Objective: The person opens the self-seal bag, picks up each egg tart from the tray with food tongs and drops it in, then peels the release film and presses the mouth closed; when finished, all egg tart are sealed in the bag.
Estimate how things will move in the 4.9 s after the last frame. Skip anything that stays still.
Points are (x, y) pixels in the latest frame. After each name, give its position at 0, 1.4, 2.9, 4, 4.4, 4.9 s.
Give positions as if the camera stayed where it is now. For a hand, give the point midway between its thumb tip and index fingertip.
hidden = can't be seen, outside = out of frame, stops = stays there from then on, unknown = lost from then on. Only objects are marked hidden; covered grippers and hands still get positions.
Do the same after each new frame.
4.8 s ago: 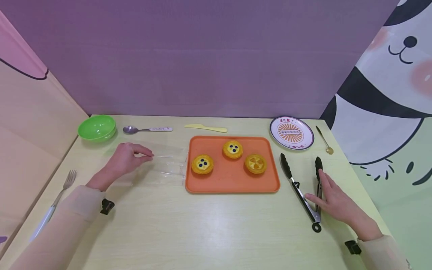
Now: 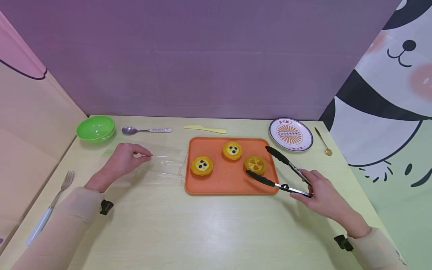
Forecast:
black-tipped metal food tongs: (288, 178) (283, 172) (215, 156) (208, 162) (211, 157) (205, 159)
egg tart with yellow fruit pieces: (254, 165) (256, 158) (188, 150) (181, 159) (184, 155) (177, 157)
left hand: (146, 157) (145, 155) (146, 152) (143, 149) stops
right hand: (286, 181) (283, 177) (220, 163) (210, 164) (206, 159) (202, 160)

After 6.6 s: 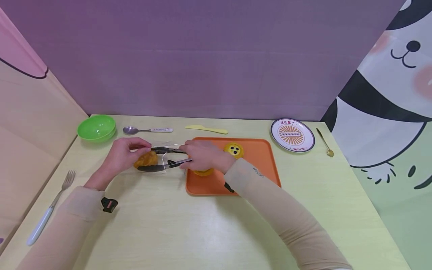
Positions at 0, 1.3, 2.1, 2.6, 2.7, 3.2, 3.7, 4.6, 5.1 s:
black-tipped metal food tongs: (170, 158) (192, 157) (243, 150) (263, 158) (262, 158) (259, 159) (253, 152) (215, 154) (199, 161)
egg tart with three blueberries: (234, 151) (234, 151) (234, 151) (234, 151) (234, 151) (234, 150) (226, 144) (187, 153) (173, 163)
right hand: (174, 157) (192, 155) (244, 153) (263, 160) (262, 161) (259, 161) (255, 155) (218, 155) (200, 161)

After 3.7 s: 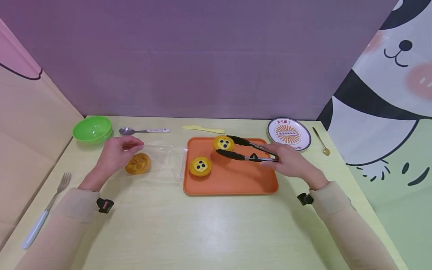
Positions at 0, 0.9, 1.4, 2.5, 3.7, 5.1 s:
black-tipped metal food tongs: (250, 151) (213, 154) (196, 161) (186, 164) (228, 168) (208, 162)
egg tart with three blueberries: (223, 144) (184, 153) (170, 163) (148, 170) stops
egg tart with three blueberries: (200, 167) (200, 167) (200, 167) (200, 167) (200, 167) (179, 162)
right hand: (252, 155) (215, 155) (197, 162) (188, 166) (233, 167) (210, 163)

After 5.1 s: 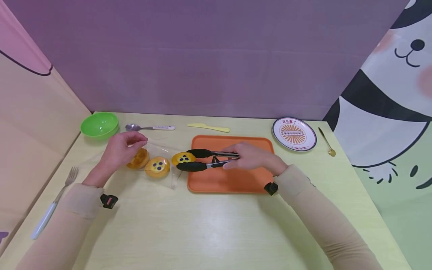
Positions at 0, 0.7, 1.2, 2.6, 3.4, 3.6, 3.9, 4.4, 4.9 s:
black-tipped metal food tongs: (212, 160) (201, 164) (198, 168) (195, 166) (196, 163) (191, 161) (188, 161) (192, 160) (184, 158)
egg tart with three blueberries: (184, 160) (175, 166) (172, 170) (168, 169) (168, 165) (161, 162) (158, 160) (166, 157) (157, 156)
right hand: (214, 161) (204, 167) (201, 170) (198, 167) (198, 167) (197, 167) (198, 170) (198, 166) (189, 162)

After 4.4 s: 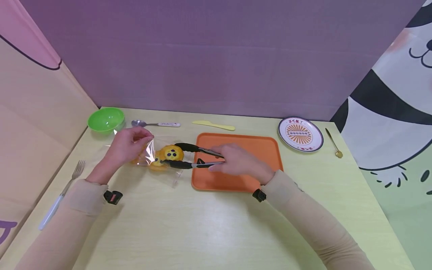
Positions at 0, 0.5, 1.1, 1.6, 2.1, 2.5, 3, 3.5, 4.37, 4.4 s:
clear self-seal bag: (148, 153) (148, 153) (147, 150) (144, 150) (145, 149) (146, 150) (151, 152) (152, 152) (158, 153) (158, 153)
black-tipped metal food tongs: (197, 157) (189, 156) (181, 154) (180, 155) (174, 150) (176, 151) (189, 153) (198, 152) (244, 157) (246, 156)
egg tart with three blueberries: (171, 154) (163, 153) (156, 149) (153, 151) (151, 144) (157, 146) stops
right hand: (202, 164) (193, 159) (186, 157) (186, 155) (179, 154) (182, 154) (194, 155) (202, 153) (248, 160) (250, 161)

